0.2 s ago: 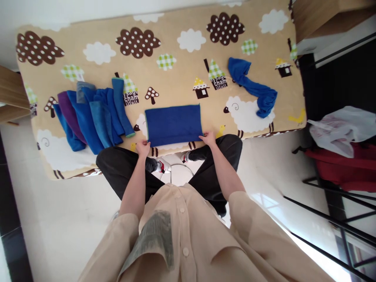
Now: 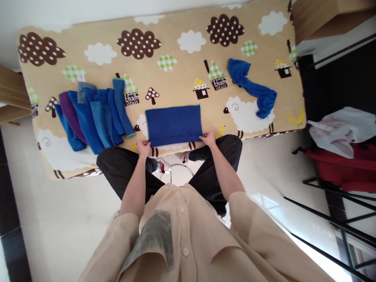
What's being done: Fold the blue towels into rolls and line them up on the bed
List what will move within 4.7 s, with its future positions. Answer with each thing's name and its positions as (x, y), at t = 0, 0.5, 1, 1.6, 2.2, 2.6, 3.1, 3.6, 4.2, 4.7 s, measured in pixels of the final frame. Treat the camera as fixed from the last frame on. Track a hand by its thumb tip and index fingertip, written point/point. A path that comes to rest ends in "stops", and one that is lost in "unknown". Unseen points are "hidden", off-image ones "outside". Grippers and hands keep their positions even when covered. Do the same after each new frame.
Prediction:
left hand: (150, 143)/(148, 142) (157, 146)/(158, 141) (150, 146)/(155, 139) (149, 138)/(149, 138) (146, 137)/(145, 137) (147, 137)/(145, 136) (157, 141)/(157, 134) (149, 140)/(155, 131) (148, 144)/(152, 139) (148, 137)/(148, 137)
right hand: (199, 137)/(202, 135) (198, 141)/(195, 136) (202, 139)/(197, 133) (201, 132)/(201, 131) (201, 132)/(202, 134) (201, 134)/(202, 134) (196, 138)/(194, 132) (200, 135)/(194, 128) (201, 136)/(197, 132) (200, 130)/(200, 129)

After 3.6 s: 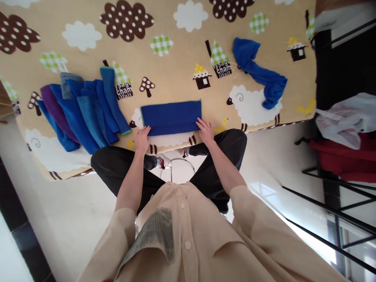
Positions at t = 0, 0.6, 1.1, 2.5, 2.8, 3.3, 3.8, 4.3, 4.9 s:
left hand: (147, 137)/(152, 127) (145, 141)/(149, 135) (145, 134)/(145, 134) (151, 136)/(153, 126) (147, 134)/(152, 125) (146, 135)/(147, 131) (144, 130)/(144, 132) (153, 137)/(156, 139) (154, 122)/(151, 122)
right hand: (201, 130)/(194, 123) (202, 131)/(198, 127) (200, 125)/(201, 123) (198, 128)/(193, 121) (201, 124)/(195, 120) (200, 124)/(199, 121) (199, 117)/(200, 117) (197, 121)/(194, 113) (195, 127)/(192, 120)

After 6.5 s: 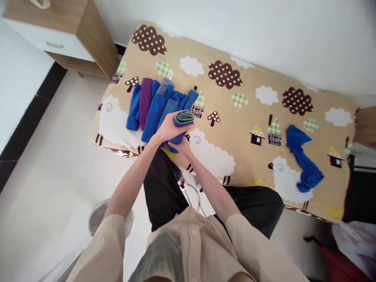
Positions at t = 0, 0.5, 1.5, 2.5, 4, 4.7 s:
blue towel with green trim: (180, 129) (181, 125) (176, 120) stops
blue towel with white tag: (303, 159) (303, 159) (303, 159) (311, 168) (236, 191) (229, 190)
left hand: (196, 127)/(192, 121) (193, 126)/(190, 110) (204, 193)/(206, 190) (220, 198)/(221, 193) (206, 221)/(217, 218) (209, 230)/(210, 230)
right hand: (168, 143)/(172, 139) (171, 148)/(184, 134) (296, 179)/(299, 175) (292, 190)/(286, 185) (215, 221)/(214, 222) (213, 204)/(207, 201)

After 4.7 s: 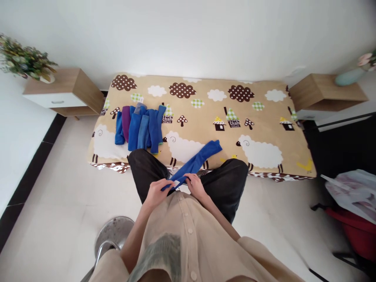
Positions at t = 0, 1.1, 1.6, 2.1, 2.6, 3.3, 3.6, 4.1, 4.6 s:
blue towel with white tag: (194, 163) (124, 177) (195, 133) (214, 137) (220, 121) (215, 135) (215, 135) (212, 139) (205, 140)
right hand: (186, 177)/(182, 177) (205, 167)/(201, 167) (286, 133)/(280, 130) (307, 138)/(304, 136) (300, 116)/(298, 114) (255, 152)/(253, 150) (256, 156)/(254, 154) (254, 161)/(253, 160) (199, 138)/(199, 132)

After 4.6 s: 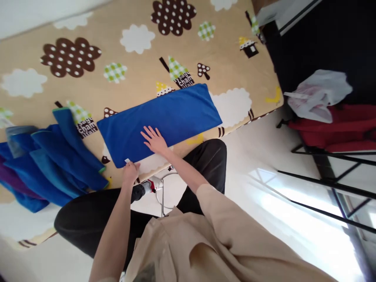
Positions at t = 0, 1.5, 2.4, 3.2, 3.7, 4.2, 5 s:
blue towel with white tag: (162, 124) (163, 108) stops
left hand: (138, 163)/(132, 164) (174, 134)/(174, 124) (119, 154)/(107, 149) (138, 122)/(134, 113) (113, 133)/(106, 126) (130, 153)/(121, 145) (140, 145)/(133, 135)
right hand: (147, 140)/(143, 129) (165, 144)/(167, 135) (166, 148)/(169, 137) (166, 147)/(169, 137) (166, 147)/(169, 137) (166, 146)/(168, 136) (158, 137)/(155, 128)

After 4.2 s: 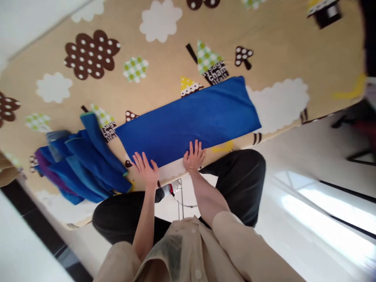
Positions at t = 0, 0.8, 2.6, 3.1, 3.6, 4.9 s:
left hand: (152, 160)/(143, 151) (161, 150)/(154, 139) (149, 184)/(140, 178) (181, 208)/(181, 201) (175, 240)/(175, 229) (152, 259)/(155, 253)
right hand: (188, 152)/(191, 141) (181, 144)/(178, 133) (265, 138)/(274, 131) unknown

